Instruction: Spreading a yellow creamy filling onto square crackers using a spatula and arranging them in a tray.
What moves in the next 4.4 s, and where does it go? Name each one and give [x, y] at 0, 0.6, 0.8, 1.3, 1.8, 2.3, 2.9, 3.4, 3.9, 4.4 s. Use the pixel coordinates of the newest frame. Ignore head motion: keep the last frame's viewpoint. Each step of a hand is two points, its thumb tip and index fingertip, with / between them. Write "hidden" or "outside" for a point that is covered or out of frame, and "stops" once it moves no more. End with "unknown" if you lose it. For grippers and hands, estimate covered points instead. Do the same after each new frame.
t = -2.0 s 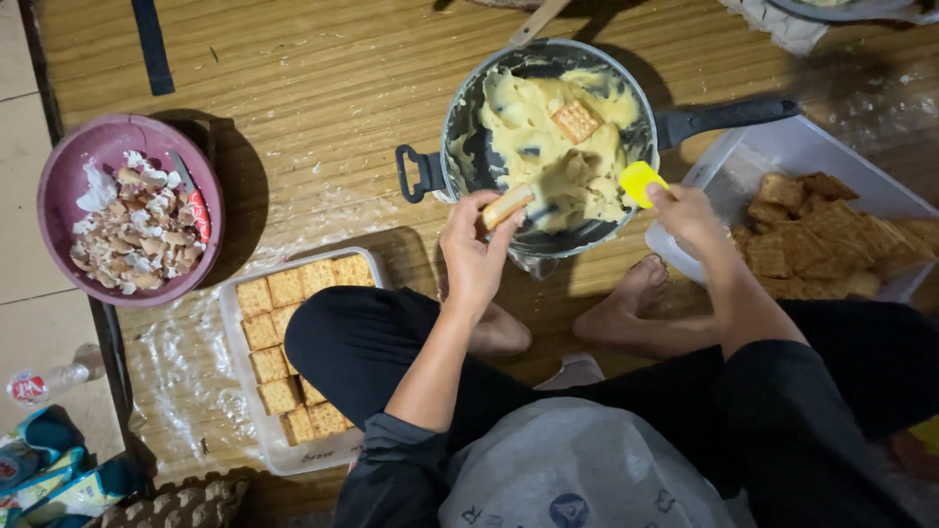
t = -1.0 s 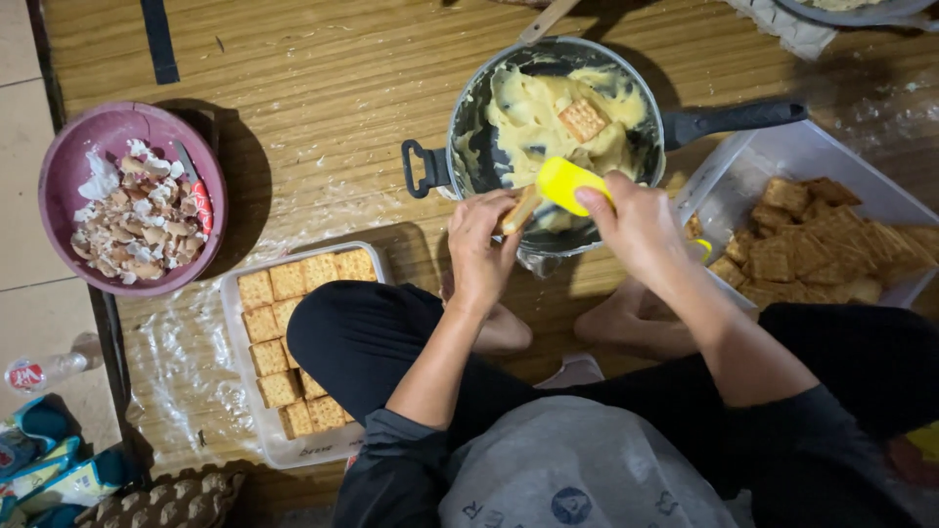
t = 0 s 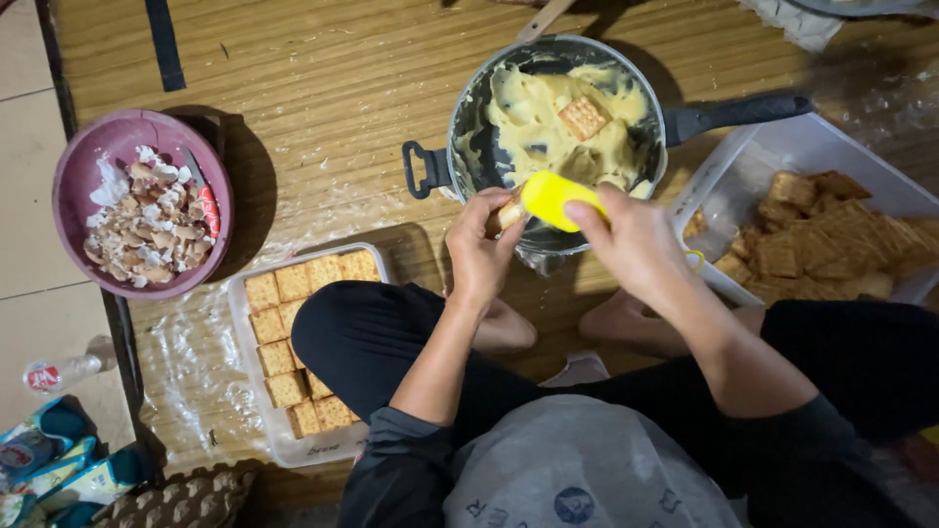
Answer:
yellow spatula: [581, 210] [599, 192] [629, 177] [687, 213] [680, 181] [625, 205] [626, 209] [654, 217] [597, 230] [592, 225]
cream-filled cracker sandwich: [512, 211] [524, 210] [527, 215] [458, 206] [210, 376] [223, 396] [403, 210] [513, 207] [513, 215] [514, 223]
left hand: [528, 217]/[512, 199] [532, 220]/[518, 204] [539, 227]/[521, 207] [438, 212]/[458, 197] [194, 385]/[210, 358] [218, 416]/[231, 387] [402, 214]/[402, 202] [541, 221]/[516, 189] [531, 223]/[517, 199] [525, 226]/[520, 204]
right hand: [573, 210]/[594, 210] [589, 190]/[608, 197] [619, 176]/[644, 187] [697, 212]/[719, 222] [685, 180]/[691, 194] [628, 209]/[650, 215] [630, 216]/[648, 216] [653, 218]/[664, 228] [591, 238]/[612, 237] [582, 234]/[610, 233]

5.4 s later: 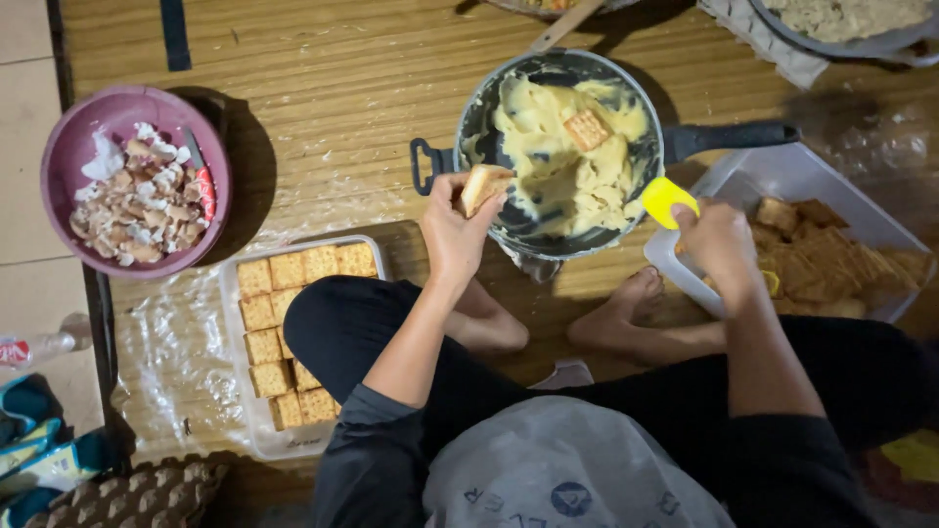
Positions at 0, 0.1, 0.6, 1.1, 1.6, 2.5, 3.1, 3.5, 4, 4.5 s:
yellow spatula: [679, 211] [656, 209] [564, 220] [560, 217] [643, 191] [551, 215] [620, 201] [555, 218] [628, 205] [619, 205]
cream-filled cracker sandwich: [484, 188] [483, 189] [499, 203] [501, 208] [508, 204] [498, 210] [502, 206] [497, 210] [502, 204] [509, 205]
left hand: [508, 202]/[477, 179] [508, 198]/[483, 178] [508, 206]/[499, 187] [509, 207]/[503, 189] [522, 212]/[506, 189] [519, 212]/[512, 190] [526, 220]/[496, 173] [513, 214]/[508, 189] [526, 211]/[501, 195] [523, 218]/[506, 193]
right hand: [677, 210]/[692, 217] [651, 208]/[672, 212] [556, 221]/[584, 223] [549, 221]/[586, 227] [647, 193]/[652, 200] [550, 215]/[569, 220] [615, 197]/[634, 211] [550, 218]/[576, 221] [624, 205]/[642, 212] [614, 207]/[630, 218]

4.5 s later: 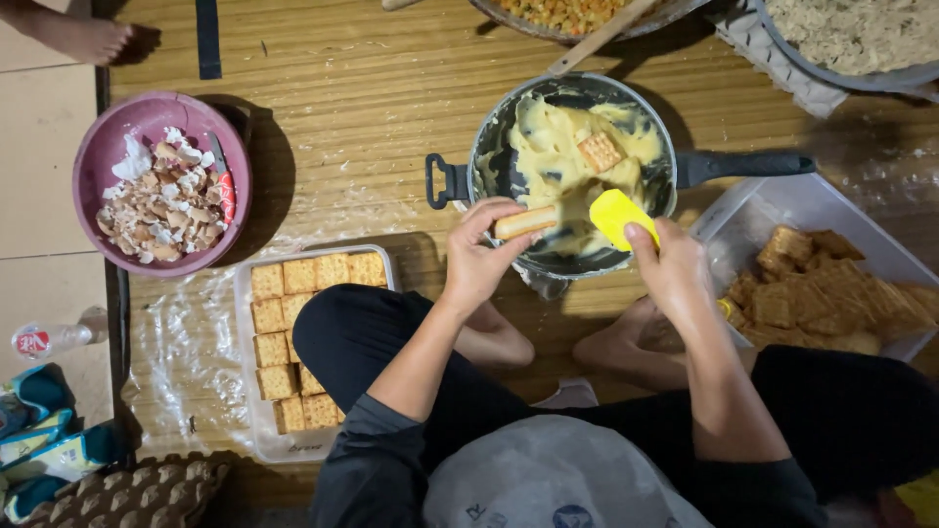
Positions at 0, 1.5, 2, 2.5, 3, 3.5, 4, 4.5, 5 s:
yellow spatula: [635, 229] [571, 250] [571, 250] [601, 237] outside outside [725, 223] [661, 216] [573, 242]
cream-filled cracker sandwich: [525, 223] [267, 406] [263, 403] [279, 376] stops
square cracker: [600, 151] [600, 151] [600, 151] [600, 151] [600, 151] [558, 148] [575, 167] [459, 196] [460, 202]
left hand: [539, 236]/[523, 211] [289, 397]/[297, 397] [290, 401]/[294, 400] [299, 385]/[298, 393] [415, 122]/[378, 80] [574, 168]/[580, 160] [558, 169]/[567, 175] [440, 216]/[410, 192] [418, 215]/[422, 212]
right hand: [631, 231]/[645, 242] [575, 256]/[577, 267] [574, 257]/[577, 266] [603, 249]/[611, 265] outside outside [731, 236]/[736, 231] [661, 217]/[673, 208] [576, 249]/[591, 259]

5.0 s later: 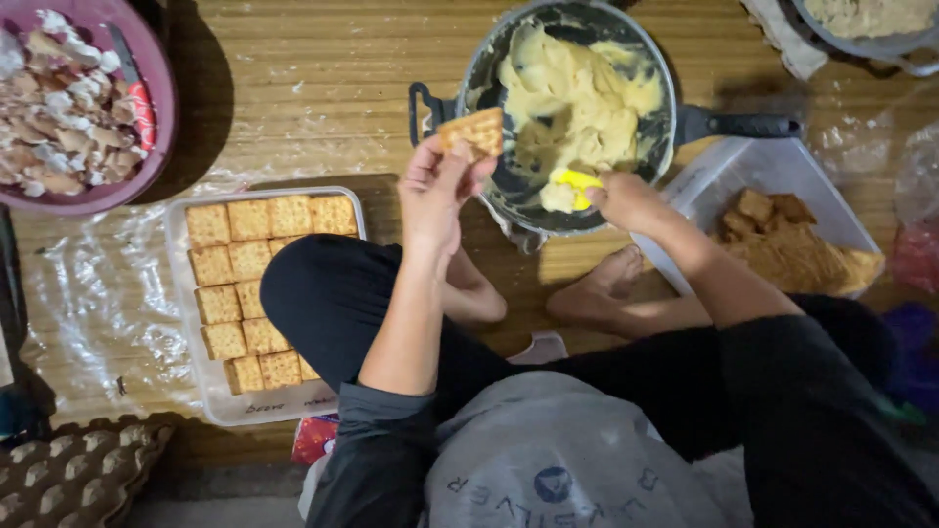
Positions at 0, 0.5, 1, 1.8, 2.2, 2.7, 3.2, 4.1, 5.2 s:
yellow spatula: [587, 183] [594, 181] [552, 209] [609, 140] [603, 166] [655, 172] [618, 182] [534, 141] [481, 110]
square cracker: [472, 133] [450, 138] [433, 130] [509, 137] [543, 159] [539, 160] [524, 148] [397, 96] [406, 122]
left hand: [457, 143]/[458, 139] [445, 155]/[420, 126] [424, 145]/[419, 134] [478, 146]/[494, 136] [519, 157]/[539, 151] [512, 160]/[536, 150] [497, 158]/[517, 141] [360, 119]/[372, 85] [362, 132]/[374, 104]
right hand: [592, 191]/[603, 202] [597, 185]/[607, 191] [532, 187]/[531, 195] [600, 152]/[593, 162] [611, 183]/[610, 162] [671, 180]/[664, 167] [626, 180]/[623, 161] [541, 147]/[552, 155] [483, 103]/[493, 134]

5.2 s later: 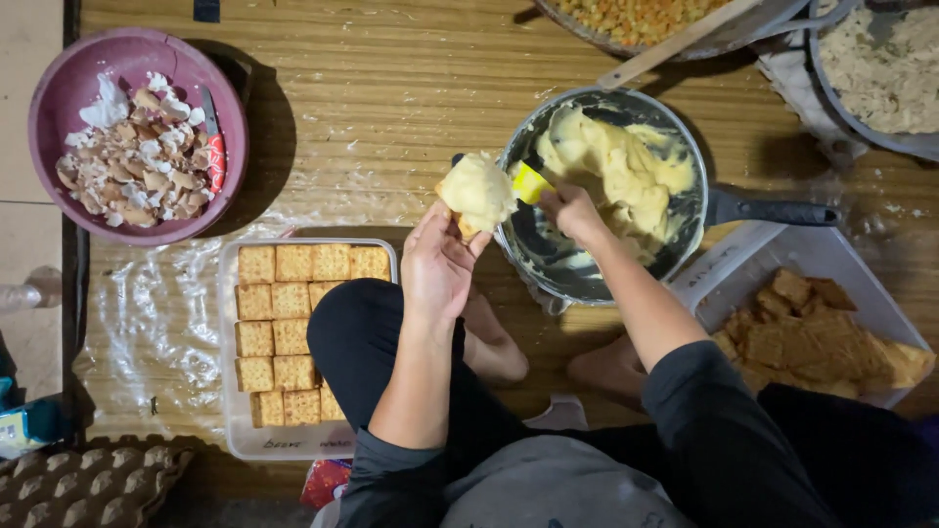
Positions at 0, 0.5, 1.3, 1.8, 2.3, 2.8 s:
yellow spatula: [538, 189] [588, 192] [636, 245] [600, 253] stops
square cracker: [474, 198] [473, 204] [551, 238] [546, 222] [587, 219] [597, 227]
left hand: [442, 211]/[456, 188] [443, 215]/[458, 196] [515, 243]/[533, 222] [509, 232]/[529, 221] [555, 221]/[575, 211] [563, 228]/[584, 216]
right hand: [541, 183]/[548, 212] [588, 207]/[588, 225] [646, 247]/[642, 235] [738, 229]/[739, 216] [769, 266]/[780, 265] [820, 259]/[832, 268]

